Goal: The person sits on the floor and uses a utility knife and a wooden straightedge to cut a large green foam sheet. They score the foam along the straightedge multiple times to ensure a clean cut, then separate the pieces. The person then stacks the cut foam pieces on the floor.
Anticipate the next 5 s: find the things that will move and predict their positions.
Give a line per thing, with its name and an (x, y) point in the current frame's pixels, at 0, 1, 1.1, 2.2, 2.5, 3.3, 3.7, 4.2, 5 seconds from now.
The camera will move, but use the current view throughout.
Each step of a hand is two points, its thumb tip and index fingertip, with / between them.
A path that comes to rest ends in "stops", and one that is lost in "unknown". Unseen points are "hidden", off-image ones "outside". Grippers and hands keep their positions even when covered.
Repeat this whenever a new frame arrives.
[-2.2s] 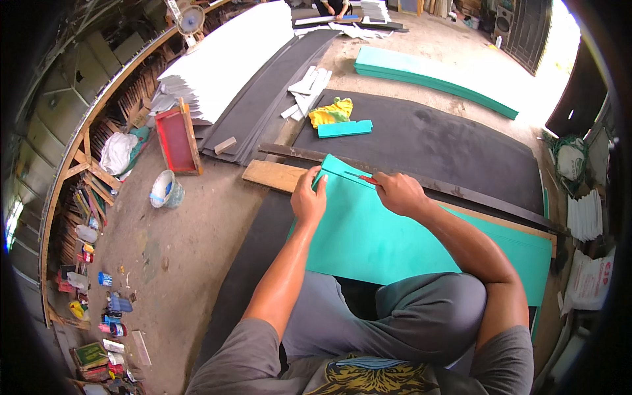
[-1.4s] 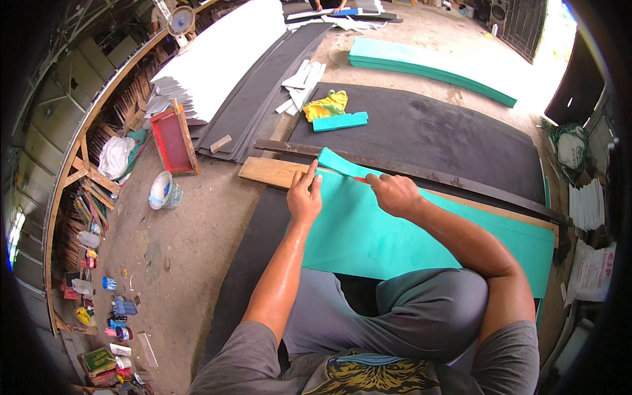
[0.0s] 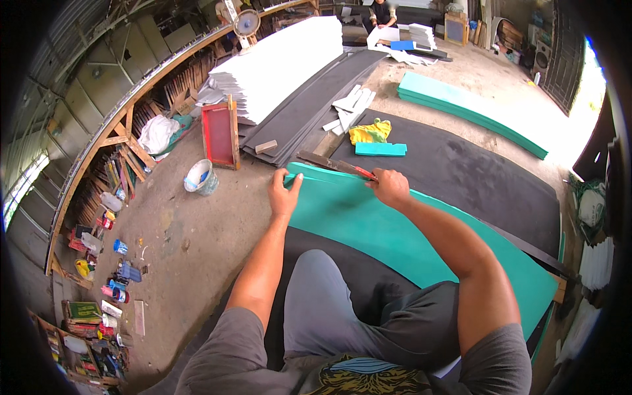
large green foam sheet: (405, 229) (405, 243) (406, 243) (399, 243) (408, 245) (406, 249) (404, 244) (408, 250) (405, 252)
red utility knife: (367, 175) (347, 202) (348, 202) (354, 197) (352, 201) (358, 208) (371, 206) (367, 208) (363, 211)
left hand: (298, 175)/(288, 172) (310, 196)/(308, 192) (310, 195)/(308, 191) (328, 200)/(321, 189) (325, 203)/(317, 194) (321, 206)/(313, 197) (335, 208)/(326, 193) (336, 207)/(331, 200) (334, 211)/(327, 203)
right hand: (367, 184)/(375, 179) (353, 210)/(358, 204) (352, 210)/(358, 204) (357, 201)/(368, 202) (356, 206)/(366, 205) (370, 219)/(373, 213) (375, 214)/(383, 211) (372, 215)/(381, 214) (375, 221)/(378, 216)

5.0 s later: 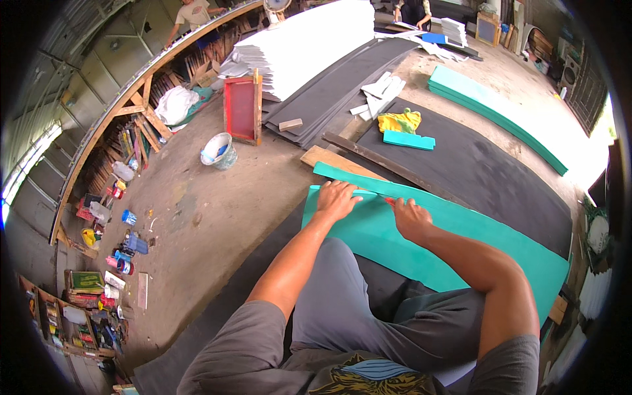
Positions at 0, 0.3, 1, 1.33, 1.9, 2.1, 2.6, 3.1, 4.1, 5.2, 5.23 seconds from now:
large green foam sheet: (427, 249) (429, 248) (430, 245) (426, 245) (427, 249) (426, 251) (427, 252) (426, 247) (432, 246) (435, 239) (436, 241)
red utility knife: (390, 201) (397, 204) (399, 194) (403, 189) (392, 203) (387, 206) (390, 205) (408, 211) (424, 213) (432, 191) (434, 188)
left hand: (360, 198)/(354, 189) (365, 196)/(355, 188) (358, 202)/(345, 195) (364, 208)/(354, 195) (361, 192)/(351, 199) (360, 191)/(352, 197) (360, 190)/(353, 195) (359, 192)/(356, 189) (360, 193)/(357, 193) (384, 204)/(375, 192) (385, 204)/(376, 192)
right hand: (401, 213)/(404, 208) (402, 214)/(411, 210) (400, 200)/(409, 198) (400, 196)/(411, 197) (401, 211)/(404, 203) (404, 217)/(403, 209) (404, 217)/(406, 211) (420, 223)/(424, 218) (433, 222)/(436, 219) (432, 195)/(441, 195) (433, 193)/(442, 192)

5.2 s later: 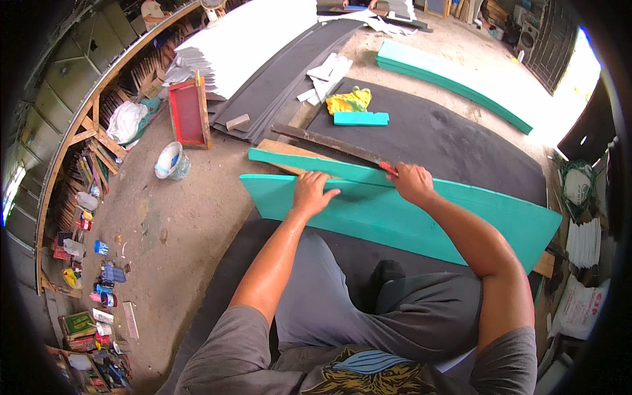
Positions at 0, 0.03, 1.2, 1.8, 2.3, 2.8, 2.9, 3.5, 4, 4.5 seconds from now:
red utility knife: (388, 169) (390, 166) (366, 187) (395, 184) (409, 161) (404, 171) (406, 169) (393, 192) (398, 189) (429, 196)
left hand: (340, 191)/(329, 179) (341, 190)/(330, 179) (339, 179)/(330, 175) (340, 177)/(332, 172) (341, 178)/(331, 171) (358, 199)/(346, 186) (363, 198)/(351, 185) (362, 188)/(354, 179) (363, 188)/(353, 178) (375, 197)/(366, 180)
right hand: (389, 174)/(399, 172) (390, 172)/(399, 169) (372, 194)/(381, 194) (399, 190)/(409, 193) (412, 171)/(419, 168) (404, 177)/(416, 181) (404, 173)/(414, 176) (395, 196)/(406, 194) (405, 194)/(413, 199) (432, 202)/(441, 205)

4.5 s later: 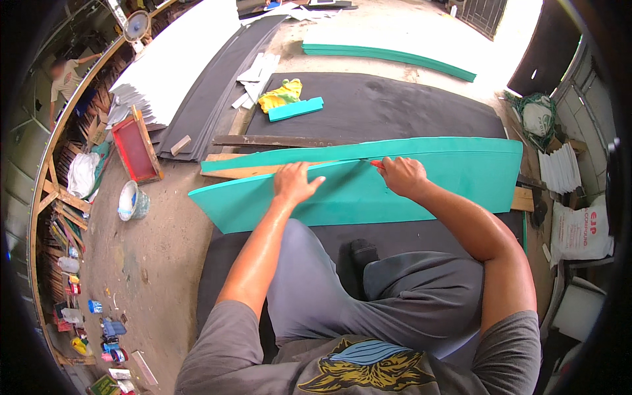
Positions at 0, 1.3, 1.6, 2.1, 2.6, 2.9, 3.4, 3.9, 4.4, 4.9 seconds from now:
red utility knife: (376, 164) (382, 163) (409, 161) (410, 150) (399, 156) (392, 145) (384, 176) (384, 173) (437, 167) (444, 171)
left hand: (322, 179)/(310, 166) (348, 170)/(339, 163) (349, 169)/(340, 162) (322, 184)/(311, 175) (354, 190)/(342, 178) (354, 184)/(343, 176) (353, 182)/(343, 174) (354, 183)/(344, 175) (355, 183)/(344, 174) (331, 186)/(321, 176)
right hand: (380, 169)/(391, 170) (386, 166)/(397, 171) (413, 164)/(425, 168) (408, 158)/(415, 150) (396, 161)/(411, 163) (395, 156)/(403, 152) (389, 181)/(394, 175) (395, 179)/(402, 175) (441, 172)/(447, 169) (452, 177)/(453, 170)

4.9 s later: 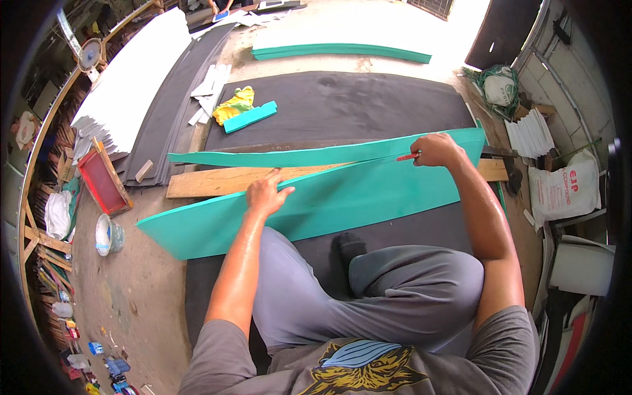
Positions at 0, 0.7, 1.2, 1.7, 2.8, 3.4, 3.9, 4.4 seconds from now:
large green foam sheet: (331, 198) (340, 203) (345, 204) (346, 204) (363, 199) (369, 202) stops
red utility knife: (409, 157) (380, 142) (390, 165) (391, 175) (442, 169) stops
left hand: (294, 190)/(284, 181) (333, 196)/(321, 181) (353, 183)/(345, 175) (353, 186)/(347, 175) (363, 190)/(352, 176) (399, 178)/(392, 172) stops
right hand: (419, 162)/(418, 154) (380, 148)/(390, 147) (392, 163)/(402, 163) (394, 176)/(407, 181) (445, 169)/(453, 177) (442, 182)/(450, 187) (441, 177)/(451, 186) (442, 173)/(453, 185)

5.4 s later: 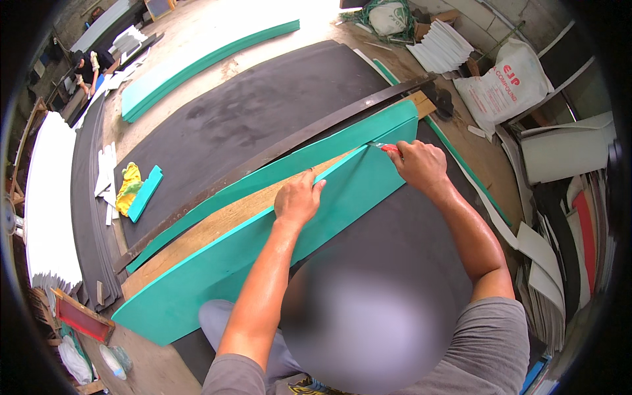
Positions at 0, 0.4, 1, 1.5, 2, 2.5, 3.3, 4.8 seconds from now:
red utility knife: (389, 148) (385, 148) (388, 144) (388, 142) (414, 127) (419, 132) (419, 129) (419, 125)
left hand: (324, 181)/(313, 180) (326, 183)/(312, 179) (325, 182)/(310, 179) (325, 184)/(309, 179) (327, 183)/(310, 179) (357, 168)/(340, 168) (354, 169)/(341, 167) (359, 173)/(346, 165)
right hand: (391, 151)/(405, 156) (386, 151)/(401, 156) (388, 148)/(401, 147) (389, 145)/(401, 146) (416, 129)/(425, 132) (423, 134)/(433, 137) (420, 130)/(431, 131) (418, 127)/(431, 129)

